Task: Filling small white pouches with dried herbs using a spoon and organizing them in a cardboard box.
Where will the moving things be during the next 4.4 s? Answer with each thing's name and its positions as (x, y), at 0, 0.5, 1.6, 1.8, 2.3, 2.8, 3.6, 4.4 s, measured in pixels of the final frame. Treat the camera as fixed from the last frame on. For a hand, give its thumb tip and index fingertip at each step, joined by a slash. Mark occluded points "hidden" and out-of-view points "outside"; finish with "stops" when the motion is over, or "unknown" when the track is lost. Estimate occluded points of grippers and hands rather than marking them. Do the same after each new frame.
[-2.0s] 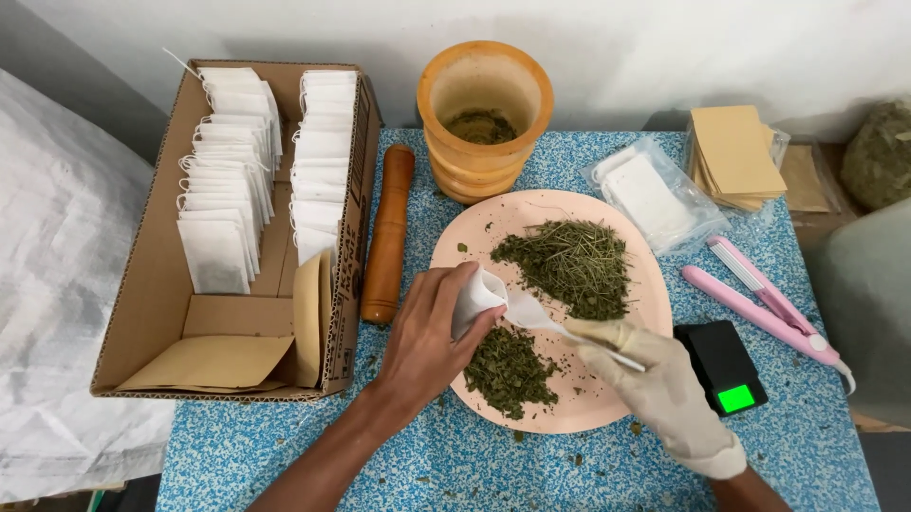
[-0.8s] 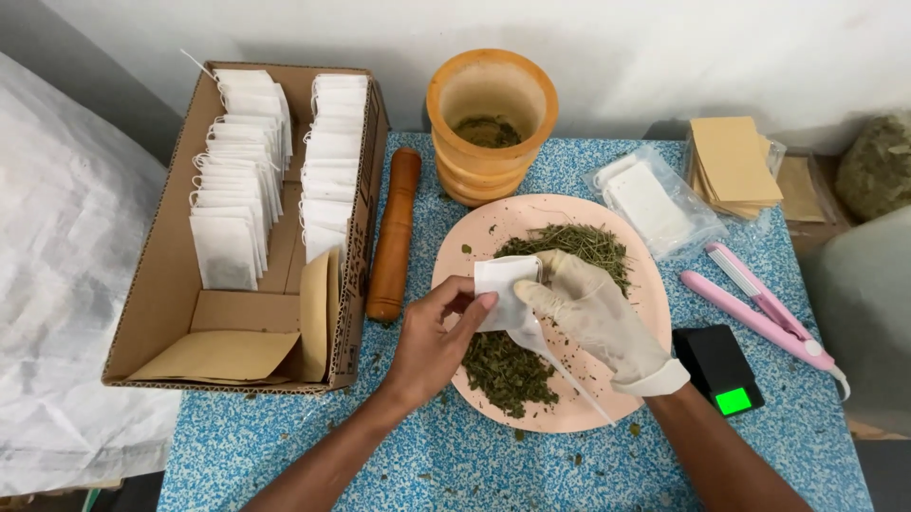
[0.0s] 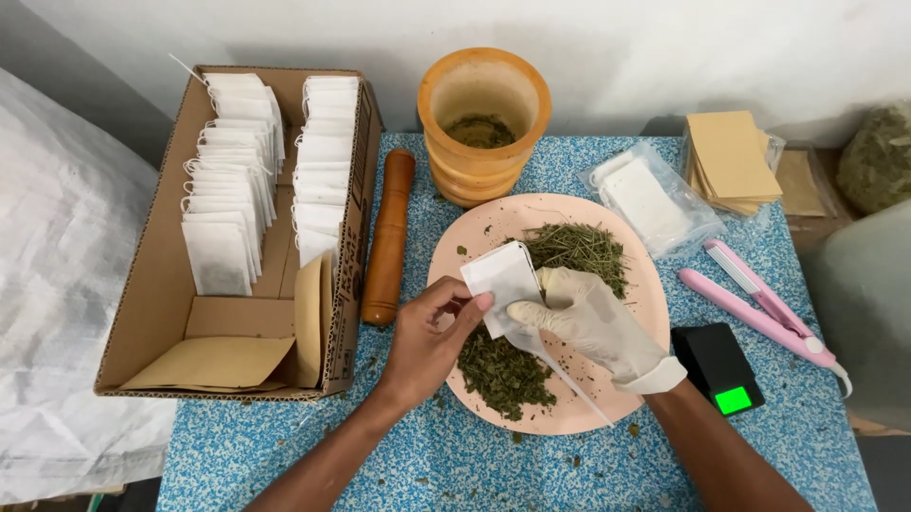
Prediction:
white drawstring pouch: (503, 286) (490, 298) (518, 288) (521, 290) (526, 290) (532, 275) (501, 273) (574, 311)
left hand: (484, 296)/(487, 311) (491, 304)/(492, 304) (494, 311)/(491, 298) (488, 303)/(487, 303) (490, 306)/(488, 304) (491, 306)/(492, 296) (481, 294)/(488, 302) (502, 318)/(507, 314)
right hand: (505, 310)/(510, 293) (482, 326)/(487, 310) (495, 308)/(494, 280) (490, 308)/(487, 278) (470, 305)/(494, 274) (499, 299)/(500, 283) (483, 301)/(488, 280) (603, 288)/(603, 272)

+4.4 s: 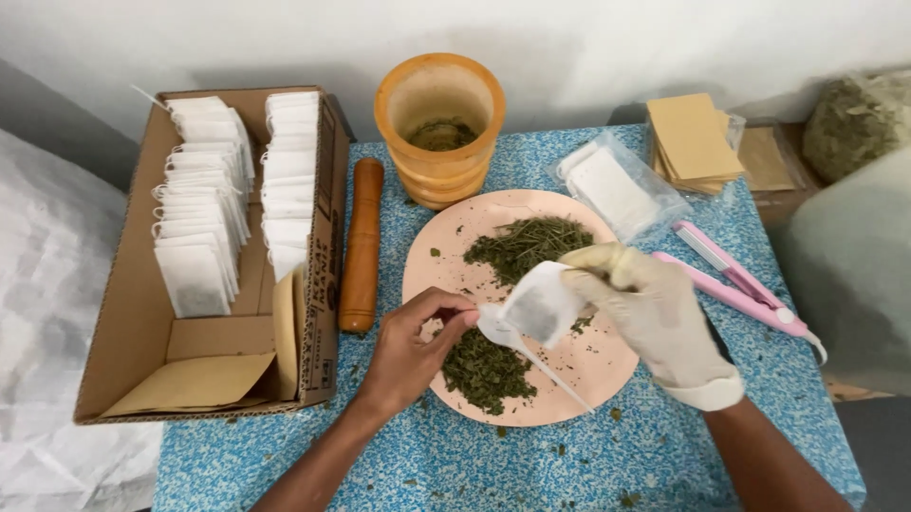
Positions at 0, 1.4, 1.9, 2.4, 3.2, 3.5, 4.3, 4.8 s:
white drawstring pouch: (542, 303) (692, 326) (694, 301) (443, 255) (204, 267) (218, 276) (223, 280) (224, 258)
left hand: (471, 316)/(476, 311) (489, 329)/(496, 301) (501, 329)/(506, 306) (412, 265)/(389, 189) (199, 309)/(160, 211) (194, 303)/(174, 246) (193, 302)/(173, 266) (199, 272)/(173, 245)
right hand: (567, 278)/(567, 263) (730, 319)/(760, 326) (736, 300)/(754, 266) (479, 253)/(485, 249) (208, 249)/(223, 249) (214, 254)/(230, 256) (224, 267)/(246, 268) (217, 245)/(241, 248)

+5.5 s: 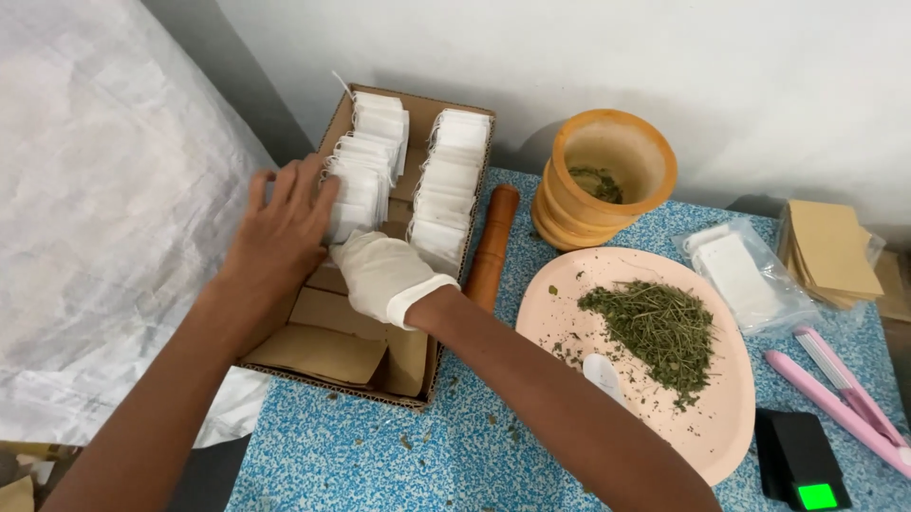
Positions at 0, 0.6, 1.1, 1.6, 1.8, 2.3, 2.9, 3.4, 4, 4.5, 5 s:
white drawstring pouch: (346, 228) (350, 208) (345, 248) stops
white drawstring pouch: hidden hidden hidden hidden hidden hidden (753, 297) (788, 305) (718, 321) (684, 314) (680, 321)
clear plastic bag of empty pouches: (746, 277) (746, 277) (746, 277) (756, 269) (753, 267) (749, 268) (744, 271) (752, 275) (789, 282) stops
left hand: (315, 240)/(321, 192) (327, 259)/(318, 238) (653, 325)/(654, 309) (783, 334)/(772, 313) (770, 317)/(766, 310) (782, 290)/(776, 284) (738, 283)/(737, 269) (734, 286)/(737, 268) (705, 322)/(693, 301) (697, 343)/(693, 335) (697, 350)/(711, 335)
right hand: (344, 268)/(353, 264) (372, 263)/(381, 255) (647, 312)/(652, 309) (781, 336)/(776, 325) (775, 319)/(769, 319) (754, 318)/(757, 314) (756, 315)/(771, 318) (813, 329)/(816, 326) (748, 319)/(742, 313) (668, 361)/(672, 350) (690, 352)/(681, 347)

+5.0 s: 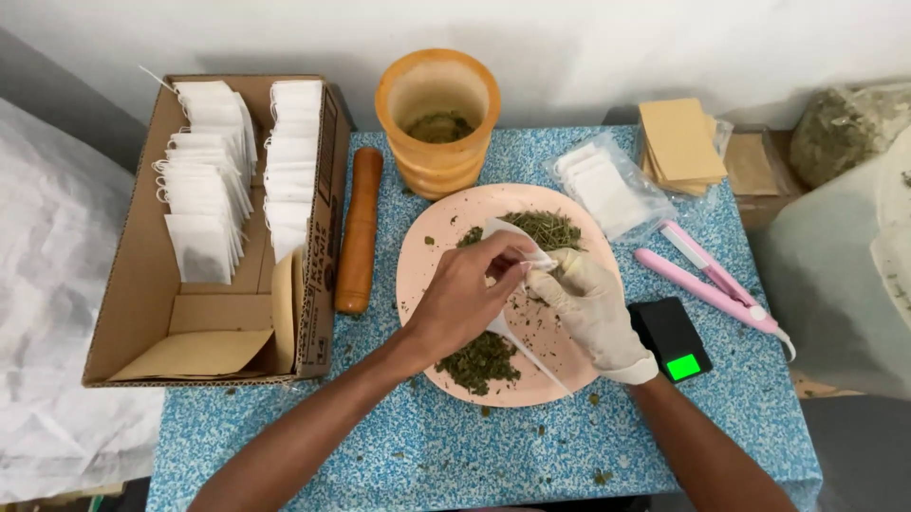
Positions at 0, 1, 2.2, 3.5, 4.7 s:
white drawstring pouch: (515, 243) (511, 267) (528, 267) (525, 267) (540, 275)
left hand: (524, 266)/(537, 249) (523, 267)/(529, 257) (515, 263)/(539, 233) (519, 272)/(543, 266) (543, 298)/(552, 250)
right hand: (535, 269)/(530, 266) (517, 278)/(526, 271) (542, 267)/(540, 269) (550, 268)/(546, 262) (537, 278)/(537, 266)

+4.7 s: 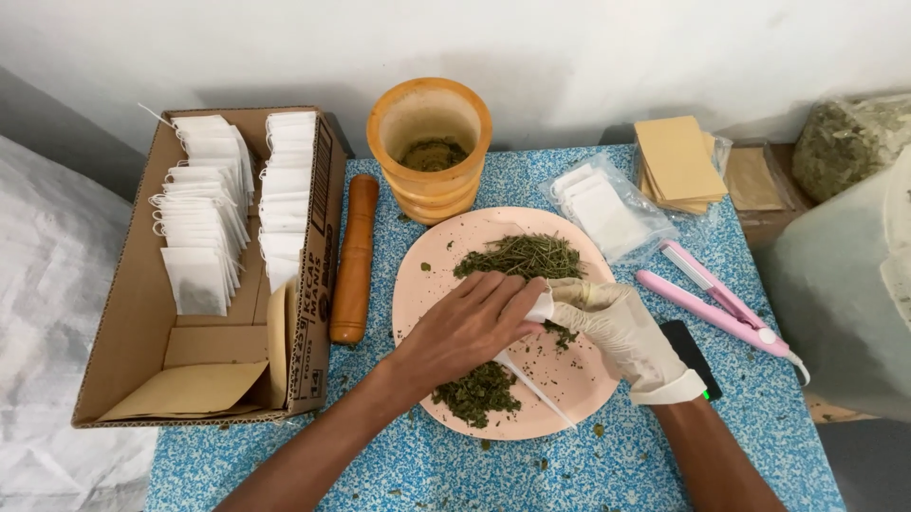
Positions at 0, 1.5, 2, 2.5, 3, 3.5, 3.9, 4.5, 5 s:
white plastic spoon: (524, 378) (536, 308) (528, 314) (548, 302) (574, 285) (556, 280) (525, 277) (485, 310) (536, 278)
white drawstring pouch: (534, 306) (442, 294) (450, 301) (456, 306) (459, 311) (459, 310) (467, 315) (460, 314) (450, 303)
left hand: (537, 330)/(545, 281) (462, 304)/(444, 265) (470, 315)/(453, 272) (474, 325)/(459, 276) (481, 335)/(463, 281) (480, 330)/(465, 275) (489, 340)/(469, 281) (484, 334)/(464, 278) (475, 325)/(453, 266)
right hand: (531, 309)/(532, 296) (539, 314)/(528, 317) (525, 307)/(528, 310) (538, 296)/(535, 297) (574, 265)/(568, 271) (563, 265)/(554, 270) (520, 265)/(513, 271) (483, 303)/(481, 309) (542, 257)/(530, 276)

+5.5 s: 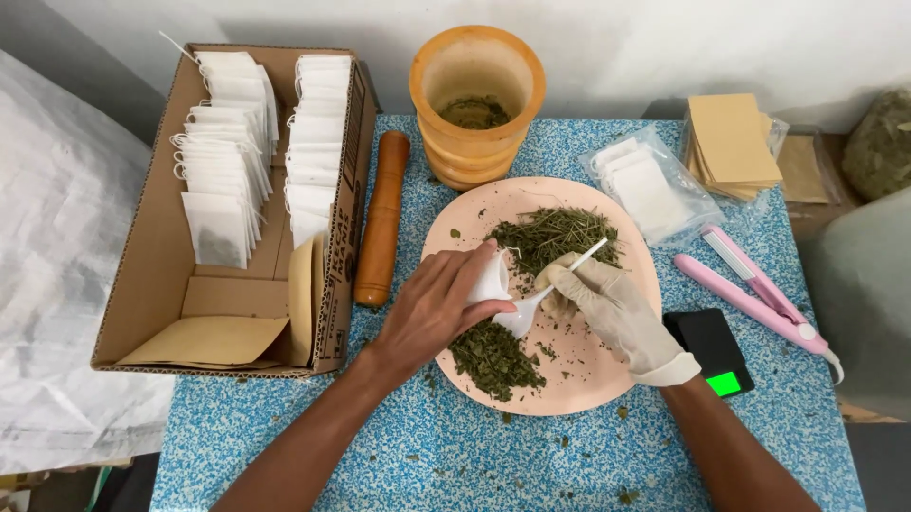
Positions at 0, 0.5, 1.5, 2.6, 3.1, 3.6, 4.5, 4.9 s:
white plastic spoon: (552, 286) (566, 282) (552, 262) (590, 274) (565, 296) (557, 297) (608, 247) (573, 275)
right hand: (551, 265)/(536, 285) (577, 249)/(555, 276) (539, 246)/(526, 260) (598, 256)/(571, 267) (562, 270)/(554, 292) (555, 266)/(544, 297) (626, 217)/(602, 238) (571, 268)/(547, 278)

